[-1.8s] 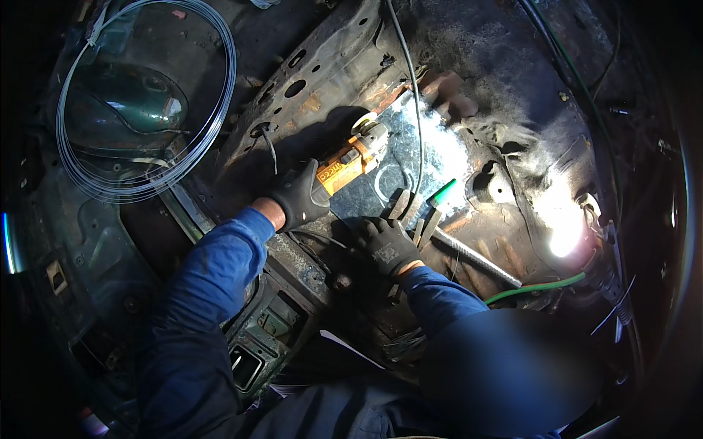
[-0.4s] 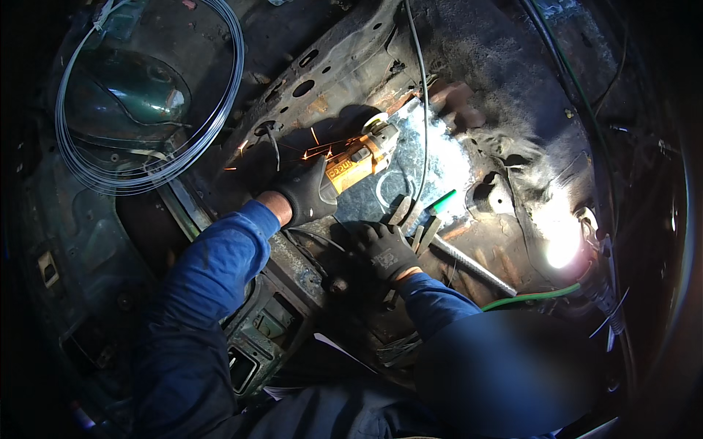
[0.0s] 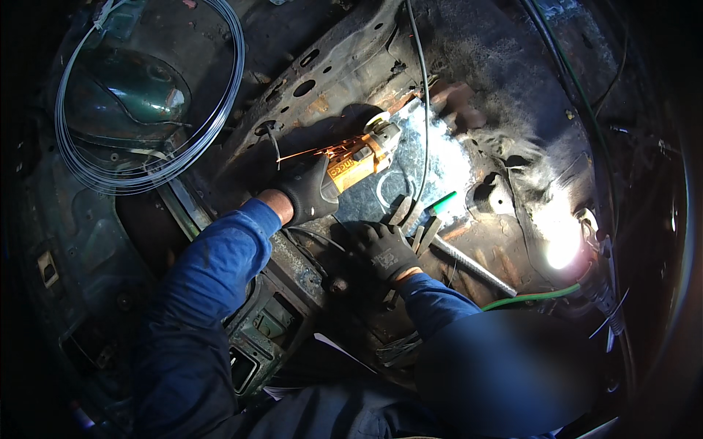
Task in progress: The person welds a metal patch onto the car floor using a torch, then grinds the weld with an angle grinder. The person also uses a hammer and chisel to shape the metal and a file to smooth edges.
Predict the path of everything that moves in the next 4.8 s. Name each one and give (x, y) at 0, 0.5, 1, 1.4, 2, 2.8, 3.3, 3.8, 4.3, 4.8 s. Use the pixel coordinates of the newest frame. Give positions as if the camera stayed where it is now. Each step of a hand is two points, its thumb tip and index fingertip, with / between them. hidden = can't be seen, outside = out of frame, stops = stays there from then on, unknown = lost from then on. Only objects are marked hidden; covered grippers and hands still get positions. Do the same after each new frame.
orange angle grinder: (358, 160) (359, 159) (361, 159) (362, 158) (368, 153) (363, 157) (367, 154) stops
left hand: (333, 202)/(321, 157) (333, 202)/(321, 155) (336, 199)/(323, 152) (339, 201)/(323, 152) (341, 194)/(327, 140) (337, 197)/(324, 149) (340, 194)/(328, 145) (344, 188)/(333, 136) (343, 192)/(330, 140) (344, 191)/(331, 141)

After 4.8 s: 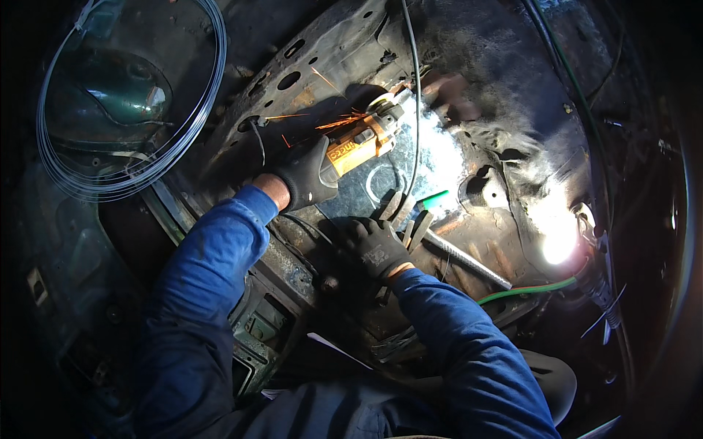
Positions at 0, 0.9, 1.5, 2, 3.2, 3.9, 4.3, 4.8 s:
orange angle grinder: (359, 144) (362, 142) (364, 140) (367, 138) (372, 135) stops
left hand: (333, 187)/(318, 135) (337, 184)/(322, 133) (335, 183)/(322, 132) (339, 181)/(329, 131) (341, 171)/(335, 133) (339, 174)/(335, 131) (342, 172)/(336, 124) (345, 170)/(340, 124)
right hand: (351, 251)/(349, 238) (356, 251)/(346, 235) (357, 251)/(347, 235) (353, 249)/(345, 232) stops

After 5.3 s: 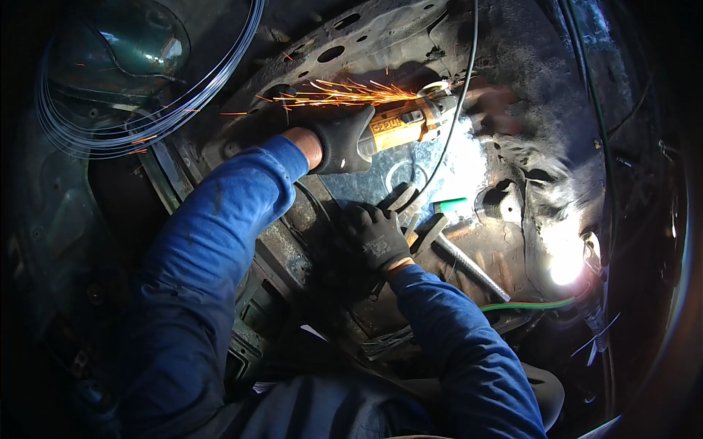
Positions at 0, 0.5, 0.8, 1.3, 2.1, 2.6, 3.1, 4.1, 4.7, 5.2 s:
orange angle grinder: (403, 125) (404, 124) (405, 123) (379, 135) (308, 123) (327, 165) (346, 152) (362, 145) (347, 154) (347, 160)
left hand: (365, 161)/(366, 110) (363, 160)/(368, 108) (365, 160)/(368, 108) (348, 172)/(348, 128) (308, 183)/(292, 147) (318, 215)/(306, 186) (324, 199)/(307, 142) (341, 188)/(329, 132) (320, 198)/(308, 144) (319, 203)/(312, 155)
right hand: (355, 240)/(348, 219) (357, 240)/(350, 222) (350, 240)/(348, 221) (356, 235)/(350, 218) (356, 235)/(350, 216) (370, 256)/(361, 232) (378, 262)/(365, 239) (371, 281)/(360, 244) (372, 276)/(363, 244) (374, 265)/(365, 242)

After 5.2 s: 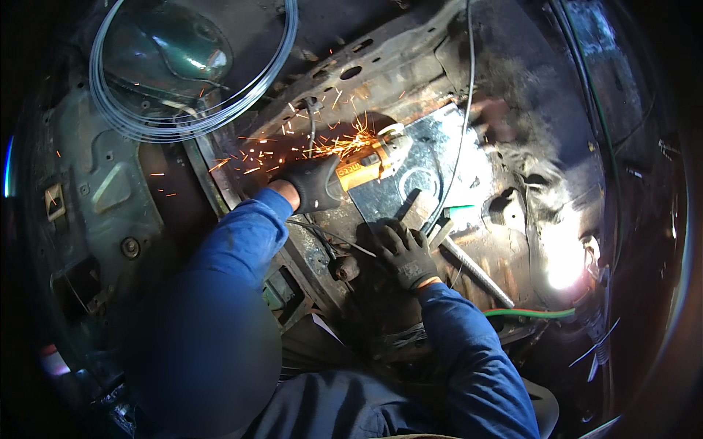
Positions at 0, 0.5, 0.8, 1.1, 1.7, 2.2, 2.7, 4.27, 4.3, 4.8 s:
orange angle grinder: (365, 166) (370, 167) (377, 165) (372, 167) (353, 135) (329, 136) (335, 163) outside outside hidden
left hand: (338, 202)/(335, 160) (343, 204)/(340, 159) (348, 202)/(349, 157) (347, 203)/(347, 160) (340, 179)/(329, 145) (333, 180)/(321, 153) (350, 214)/(328, 182) outside outside outside
right hand: (387, 267)/(380, 244) (390, 264)/(382, 243) (396, 263)/(389, 243) (392, 264)/(386, 243) (394, 260)/(383, 244) (393, 259)/(383, 243) (389, 255)/(382, 236) outside outside outside

